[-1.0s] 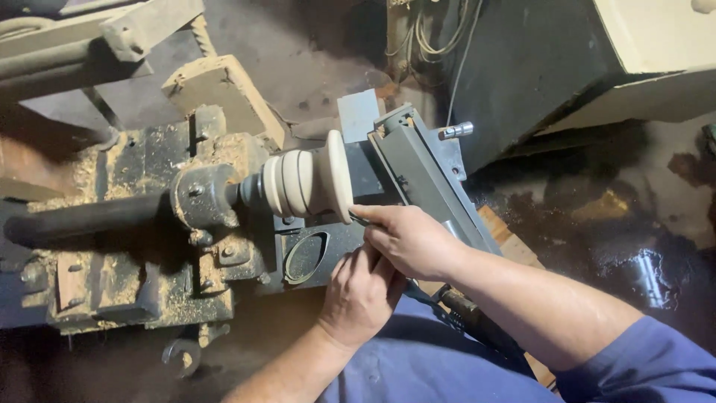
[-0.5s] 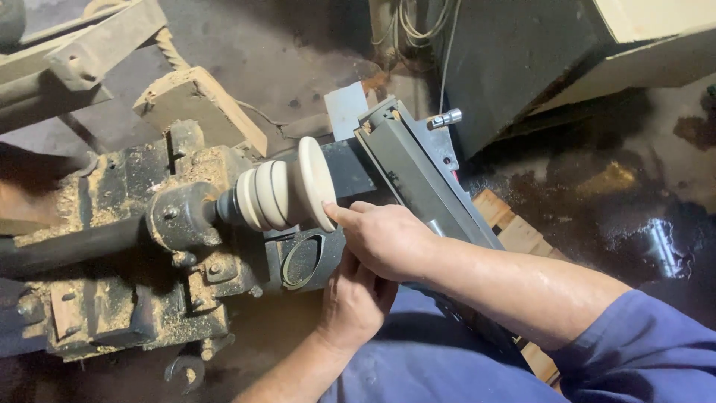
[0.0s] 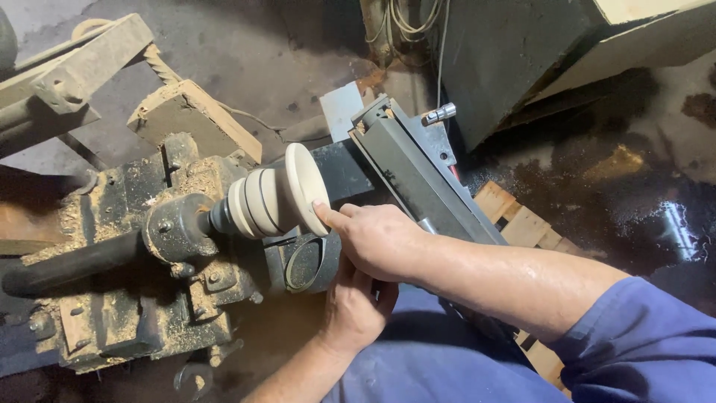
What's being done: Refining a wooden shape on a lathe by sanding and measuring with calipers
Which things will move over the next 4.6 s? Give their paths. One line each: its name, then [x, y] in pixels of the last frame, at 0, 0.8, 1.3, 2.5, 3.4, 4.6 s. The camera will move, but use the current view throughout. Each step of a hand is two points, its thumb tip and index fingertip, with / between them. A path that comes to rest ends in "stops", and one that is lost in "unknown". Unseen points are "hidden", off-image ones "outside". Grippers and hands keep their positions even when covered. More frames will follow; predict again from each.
dark sandpaper strip with curled end: hidden hidden hidden [345, 254] [324, 309] [306, 296]
left hand: [389, 275]/[377, 243] [395, 296]/[383, 263] [391, 298]/[385, 269] [376, 322]/[376, 298] [298, 277]/[321, 284] [281, 248]/[295, 250]
right hand: [344, 242]/[318, 206] [356, 253]/[330, 213] [354, 244]/[329, 228] [347, 262]/[326, 223] [319, 336]/[329, 345] [312, 309]/[336, 302]

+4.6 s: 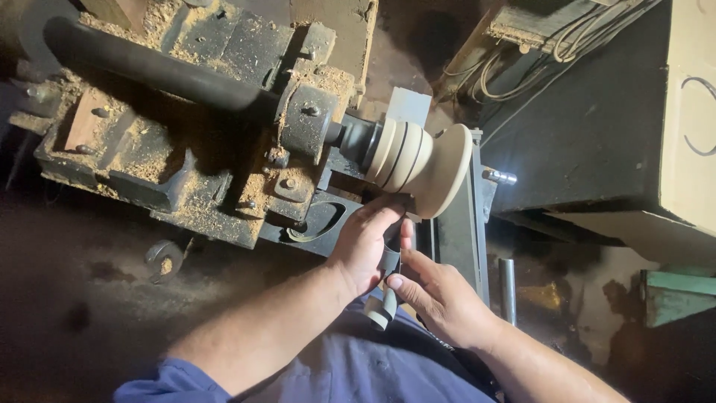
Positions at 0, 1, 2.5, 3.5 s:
dark sandpaper strip with curled end: [389, 263] [372, 274] [375, 270] [361, 274]
left hand: [397, 208]/[409, 218] [376, 213]/[381, 225] [387, 218]/[390, 228] [372, 216]/[377, 242]
right hand: [393, 279]/[404, 284] [378, 309]/[373, 266] [388, 319]/[384, 284] [380, 328]/[375, 296]

